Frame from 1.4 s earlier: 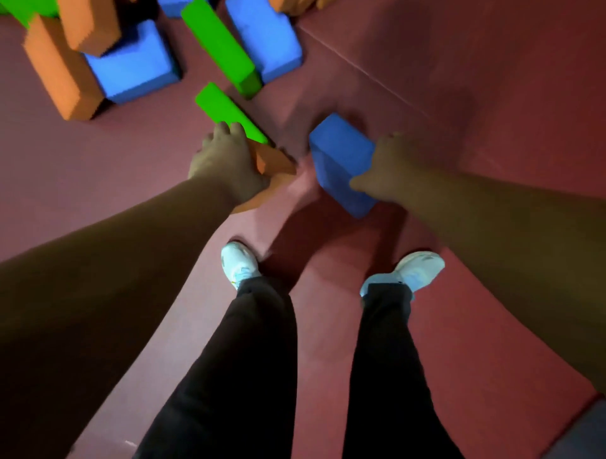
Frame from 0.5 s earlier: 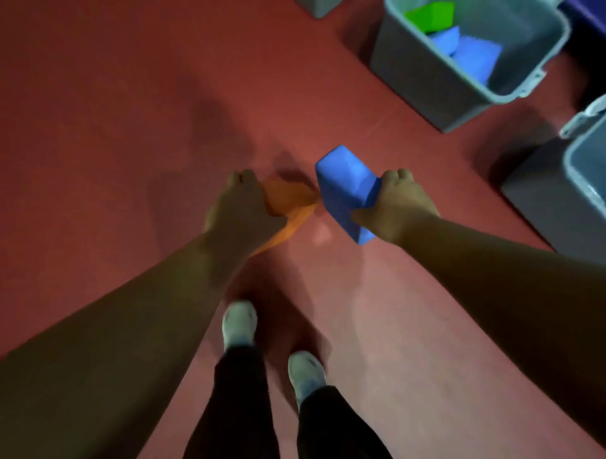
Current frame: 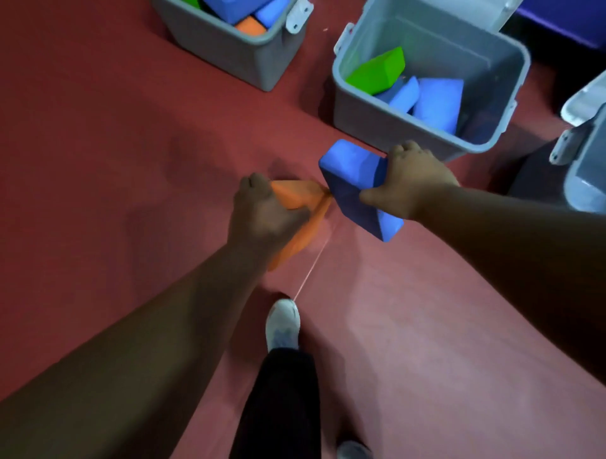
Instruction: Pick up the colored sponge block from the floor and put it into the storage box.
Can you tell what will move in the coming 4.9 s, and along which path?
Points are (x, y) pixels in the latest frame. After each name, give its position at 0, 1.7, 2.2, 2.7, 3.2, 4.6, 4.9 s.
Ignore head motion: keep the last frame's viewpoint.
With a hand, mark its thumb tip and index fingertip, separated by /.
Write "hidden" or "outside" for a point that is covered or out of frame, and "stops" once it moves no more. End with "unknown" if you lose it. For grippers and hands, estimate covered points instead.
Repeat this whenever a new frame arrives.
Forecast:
orange sponge block: (299, 213) (422, 64) stops
blue sponge block: (361, 187) (468, 79) stops
left hand: (308, 210)/(268, 193) (419, 80)/(405, 96) (438, 182)/(426, 185) (428, 417)/(418, 406) outside outside outside
right hand: (359, 193)/(391, 162) (458, 121)/(461, 130) (449, 237)/(442, 248) outside outside outside outside

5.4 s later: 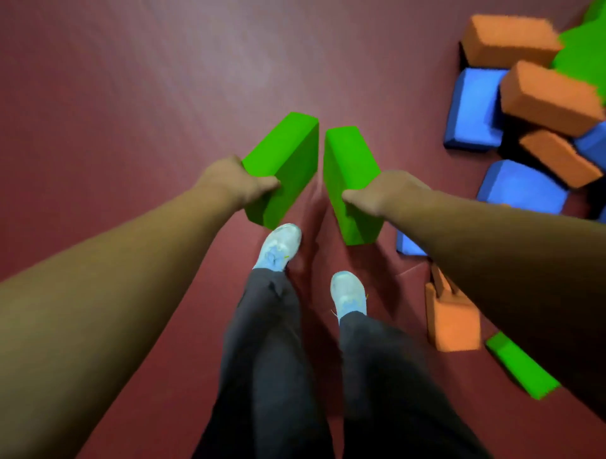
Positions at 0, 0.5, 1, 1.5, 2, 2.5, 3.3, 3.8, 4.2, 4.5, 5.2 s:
green sponge block: (283, 167) outside outside outside outside outside outside stops
green sponge block: (352, 184) (45, 312) outside outside outside outside outside stops
left hand: (276, 180)/(247, 188) outside outside outside outside outside outside outside outside (143, 453)/(146, 449) (373, 312)/(366, 315)
right hand: (341, 192)/(377, 196) outside/(60, 324) outside outside outside outside outside outside outside (219, 457)/outside (431, 347)/(426, 367)

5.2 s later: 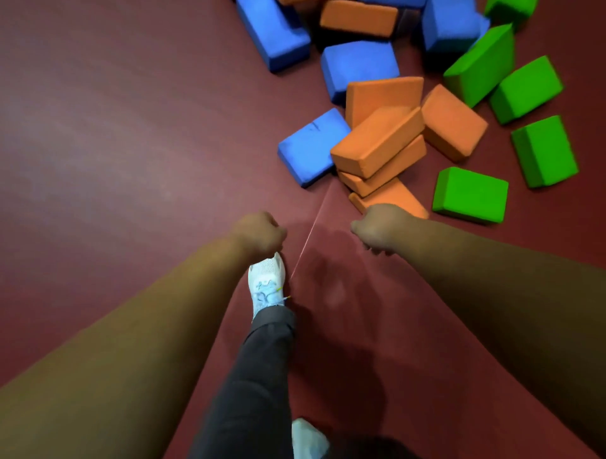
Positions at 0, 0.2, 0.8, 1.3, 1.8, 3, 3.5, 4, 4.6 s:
blue sponge block with a crack: (313, 147) (313, 147) (316, 142) (307, 143) (302, 125) (215, 178) outside outside outside
orange sponge block: (377, 141) (377, 141) (377, 141) (377, 141) (369, 136) (285, 149) (48, 396) outside outside
left hand: (279, 233)/(278, 242) (277, 191)/(278, 199) (295, 157)/(286, 147) (299, 162)/(281, 164) (314, 141)/(280, 131) (225, 187)/(184, 203) outside outside outside
right hand: (355, 222)/(368, 246) (347, 189)/(354, 215) (321, 182)/(323, 194) (319, 181)/(316, 179) (350, 145)/(354, 171) (277, 141)/(309, 151) (27, 438)/(95, 370) outside outside

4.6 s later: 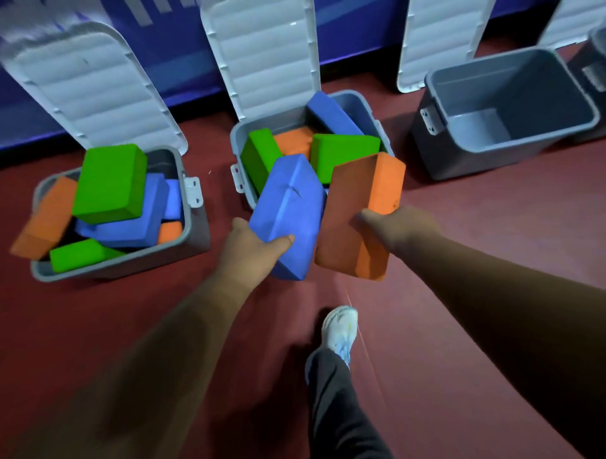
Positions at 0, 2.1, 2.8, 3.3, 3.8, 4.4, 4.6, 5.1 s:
blue sponge block with a crack: (289, 216) (285, 130) stops
orange sponge block: (360, 215) (341, 103) stops
left hand: (291, 237)/(255, 234) (419, 210)/(406, 215) unknown
right hand: (355, 212)/(378, 232) (453, 255)/(441, 261) unknown

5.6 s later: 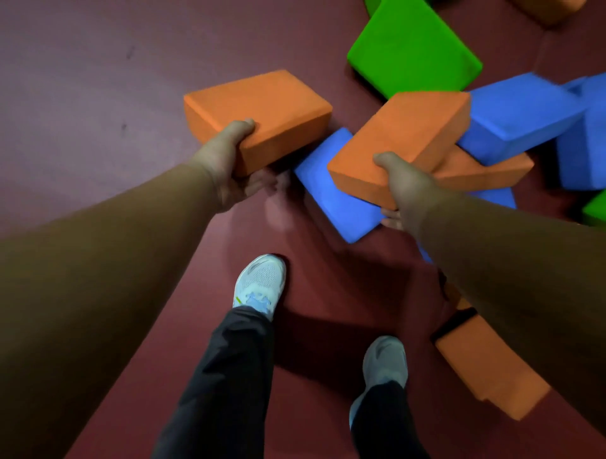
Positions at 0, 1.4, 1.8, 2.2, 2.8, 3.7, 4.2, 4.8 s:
orange sponge block: (258, 118) hidden hidden hidden hidden hidden outside outside
orange sponge block: (401, 145) hidden hidden hidden hidden hidden hidden outside

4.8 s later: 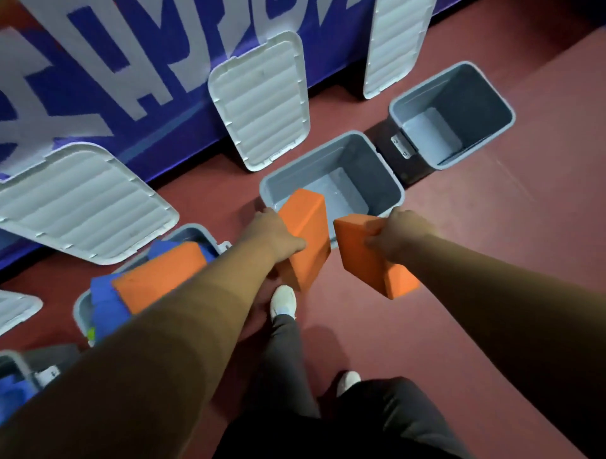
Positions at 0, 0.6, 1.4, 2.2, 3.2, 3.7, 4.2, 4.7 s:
orange sponge block: (303, 238) (311, 181) (334, 193) hidden hidden hidden hidden hidden
orange sponge block: (373, 254) (361, 200) (368, 179) (368, 179) hidden hidden hidden hidden
left hand: (305, 243)/(266, 215) (317, 193)/(291, 180) (354, 203)/(352, 202) outside outside outside outside outside
right hand: (364, 238)/(388, 225) (368, 188)/(379, 200) (405, 191)/(403, 201) outside outside outside outside outside

